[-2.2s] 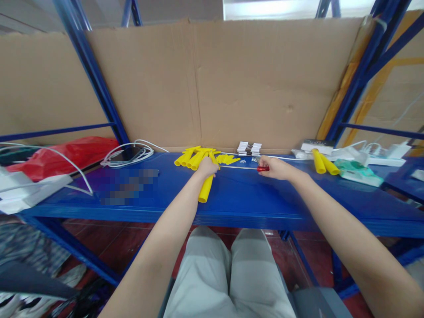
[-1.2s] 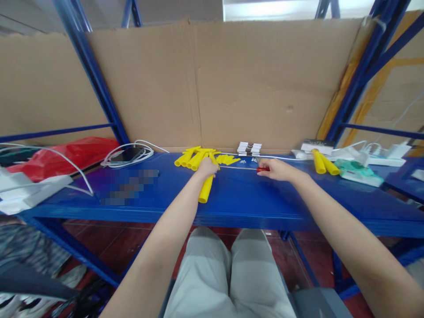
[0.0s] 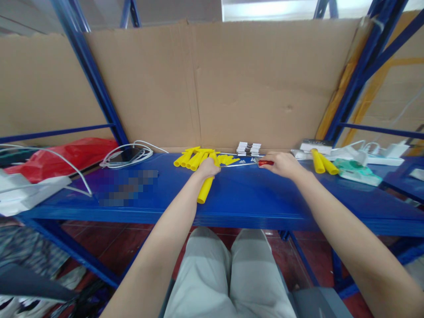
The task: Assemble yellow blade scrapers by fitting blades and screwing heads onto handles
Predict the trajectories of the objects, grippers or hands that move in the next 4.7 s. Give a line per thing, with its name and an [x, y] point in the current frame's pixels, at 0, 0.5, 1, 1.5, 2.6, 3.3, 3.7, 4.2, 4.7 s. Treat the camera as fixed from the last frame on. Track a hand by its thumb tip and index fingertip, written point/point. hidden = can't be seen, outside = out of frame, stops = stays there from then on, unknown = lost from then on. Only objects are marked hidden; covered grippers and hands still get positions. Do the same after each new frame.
red-handled screwdriver: [259, 163] [259, 165] [259, 166] [259, 169] [259, 169] [259, 169] [260, 170] [260, 169] [268, 167]
right hand: [261, 164]/[259, 163] [263, 166]/[262, 165] [262, 168]/[264, 168] [260, 171]/[263, 172] [261, 172]/[264, 170] [261, 173]/[264, 172] [261, 174]/[264, 173] [261, 172]/[264, 171] [269, 170]/[272, 170]

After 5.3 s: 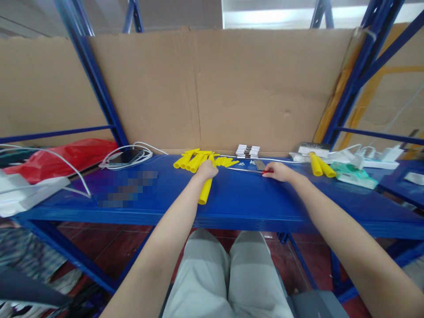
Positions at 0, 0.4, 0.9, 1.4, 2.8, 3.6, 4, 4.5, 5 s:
yellow plastic scraper: [207, 183] [208, 184] [212, 181] [217, 180] [217, 182] [220, 176] stops
left hand: [214, 171]/[213, 169] [217, 170]/[215, 170] [221, 171]/[222, 166] [226, 176]/[228, 167] [228, 177]/[231, 168] [230, 174]/[236, 168] stops
right hand: [263, 174]/[264, 175] [264, 173]/[263, 173] [265, 172]/[264, 173] [263, 171]/[262, 172] [246, 165]/[243, 165] [252, 167]/[250, 171] [251, 167]/[248, 170] [247, 169]/[244, 169] [246, 170]/[246, 172]

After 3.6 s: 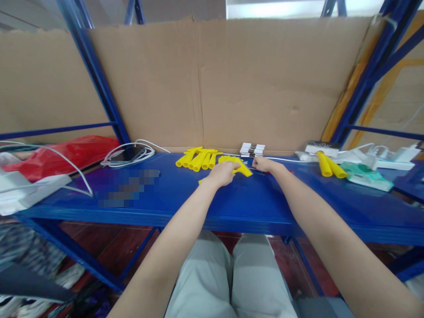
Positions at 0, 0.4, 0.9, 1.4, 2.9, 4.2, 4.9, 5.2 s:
right hand: [256, 166]/[254, 171] [255, 166]/[253, 170] [251, 168]/[248, 168] [250, 169]/[250, 171] [255, 166]/[251, 171] [244, 168]/[243, 169] stops

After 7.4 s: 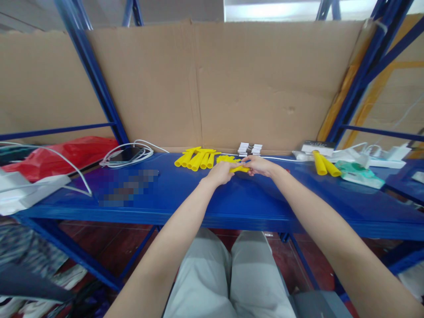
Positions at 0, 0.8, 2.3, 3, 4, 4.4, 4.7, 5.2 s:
left hand: [232, 173]/[242, 164] [235, 174]/[243, 167] [238, 167]/[235, 158] [240, 170]/[237, 160] stops
right hand: [240, 168]/[239, 163] [241, 167]/[239, 163] [259, 163]/[255, 164] [256, 164]/[255, 164] [257, 163]/[256, 163] [258, 162]/[256, 163] [256, 163]/[253, 163] [255, 164]/[254, 165]

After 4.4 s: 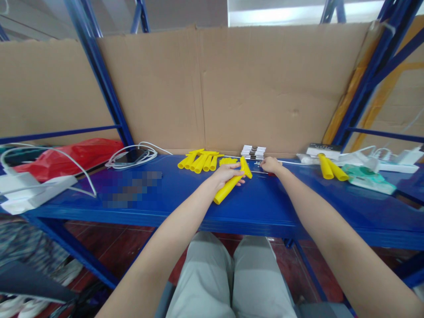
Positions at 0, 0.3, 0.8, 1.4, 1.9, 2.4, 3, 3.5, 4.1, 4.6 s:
right hand: [261, 165]/[259, 166] [260, 166]/[256, 165] [258, 167]/[257, 167] [259, 168]/[258, 169] [262, 168]/[258, 169] [259, 170]/[258, 170] [252, 163]/[252, 167] [238, 165]/[241, 166] [239, 167]/[242, 166] [240, 166]/[241, 162]

